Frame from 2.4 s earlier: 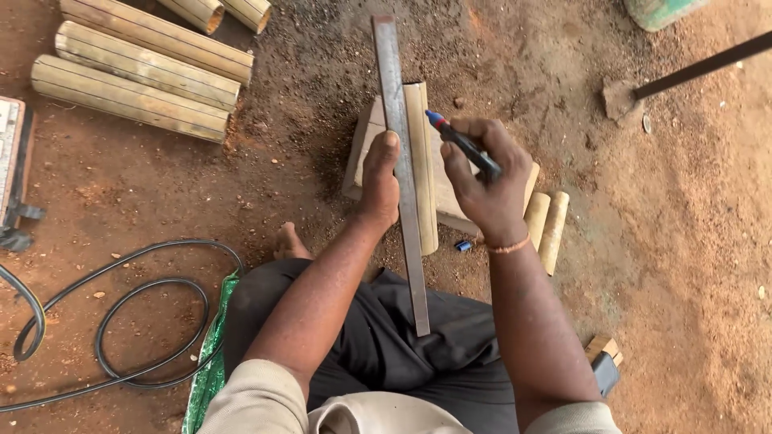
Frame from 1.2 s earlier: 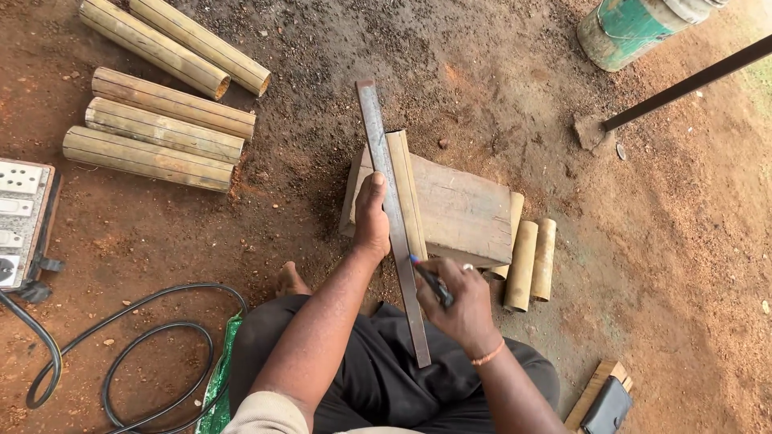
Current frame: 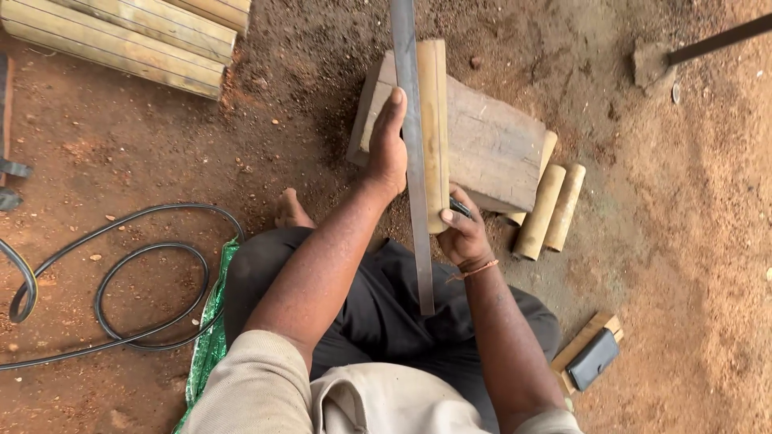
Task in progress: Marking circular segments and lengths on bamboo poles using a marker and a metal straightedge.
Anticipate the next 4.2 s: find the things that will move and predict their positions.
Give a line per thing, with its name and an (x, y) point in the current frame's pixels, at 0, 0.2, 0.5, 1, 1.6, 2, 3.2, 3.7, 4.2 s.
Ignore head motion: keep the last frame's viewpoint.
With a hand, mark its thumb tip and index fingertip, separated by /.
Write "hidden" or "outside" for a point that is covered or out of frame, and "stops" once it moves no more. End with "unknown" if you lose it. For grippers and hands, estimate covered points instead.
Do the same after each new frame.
long metal straightedge: (415, 147) (415, 149) (415, 146) (418, 148) (429, 148) (431, 151) (428, 148) (429, 149) (425, 142)
bamboo tube with marked lines: (434, 137) (434, 140) (433, 141) (438, 144) (447, 145) (449, 148) (447, 145) (449, 146) (444, 140)
black marker with blue tip: (460, 209) (459, 208) (459, 208) (459, 173) (505, 138) (489, 86) (471, 141) (477, 62) (464, 148)
left hand: (395, 96)/(412, 86) (397, 95)/(416, 85) (398, 96)/(415, 88) (401, 98)/(425, 91) (414, 99)/(431, 109) (418, 104)/(437, 105) (415, 103)/(433, 101) (419, 101)/(437, 94) (413, 93)/(432, 90)
right hand: (441, 212)/(434, 185) (444, 211)/(432, 186) (443, 210)/(436, 184) (425, 179)/(443, 140) (484, 146)/(500, 105) (471, 86)/(478, 53) (458, 143)/(456, 118) (465, 68)/(453, 51) (451, 155)/(443, 131)

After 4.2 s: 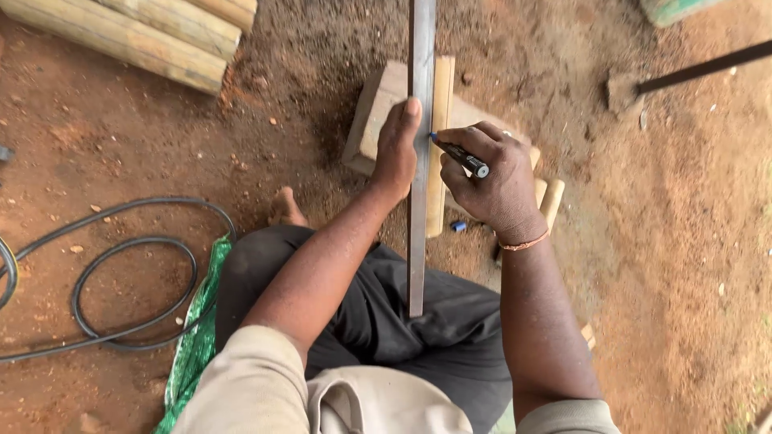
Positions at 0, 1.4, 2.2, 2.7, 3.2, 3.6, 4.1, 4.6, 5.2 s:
long metal straightedge: (420, 151) (415, 156) (410, 157) (417, 160) (412, 157) (403, 159) (413, 167) (418, 174) (459, 214)
bamboo tube with marked lines: (438, 149) (433, 145) (432, 149) (432, 153) (428, 148) (420, 150) (429, 161) (433, 172) (455, 175)
black marker with blue tip: (460, 156) (482, 176) (450, 184) (447, 245) (495, 222) (451, 222) (454, 228) (450, 234) (482, 239)
left hand: (411, 104)/(428, 103) (403, 110)/(419, 101) (402, 109)/(419, 112) (404, 113)/(418, 102) (394, 138)/(399, 117) (383, 111)/(398, 101) (392, 109)/(419, 112) (410, 126)/(420, 123) (447, 168)/(451, 165)
right hand: (447, 162)/(441, 139) (460, 175)/(467, 168) (439, 184)/(444, 171) (439, 245)/(443, 232) (465, 223)/(468, 209) (437, 212)/(428, 196) (443, 217)/(415, 197) (430, 232)/(424, 205) (442, 255)/(483, 219)

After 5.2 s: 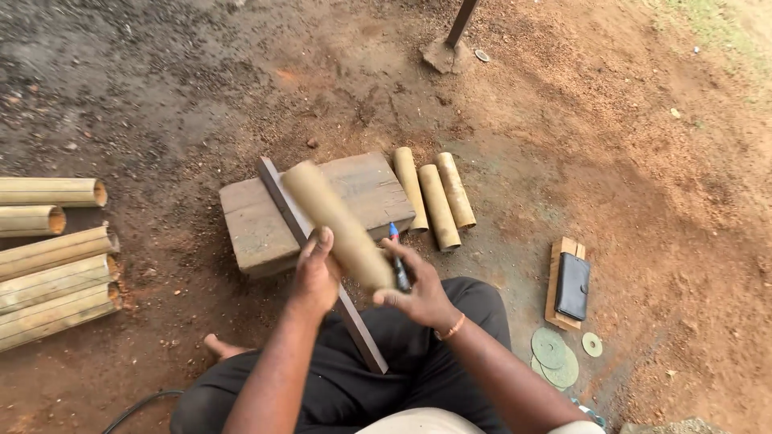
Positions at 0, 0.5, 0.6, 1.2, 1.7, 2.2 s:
bamboo tube with marked lines: (340, 229) (275, 251) (284, 254) (311, 260) (305, 261) (313, 249)
black marker with blue tip: (398, 258) (433, 240) (419, 250) (361, 269) (387, 277) (377, 284)
left hand: (322, 233)/(342, 218) (265, 252)/(278, 228) (262, 257)/(287, 231) (278, 259)/(320, 238) (262, 248)/(311, 233) (263, 236)/(307, 216)
right hand: (376, 294)/(388, 242) (421, 237)/(417, 235) (403, 242)/(402, 243) (326, 265)/(331, 255) (361, 268)/(359, 250) (342, 295)/(343, 269)

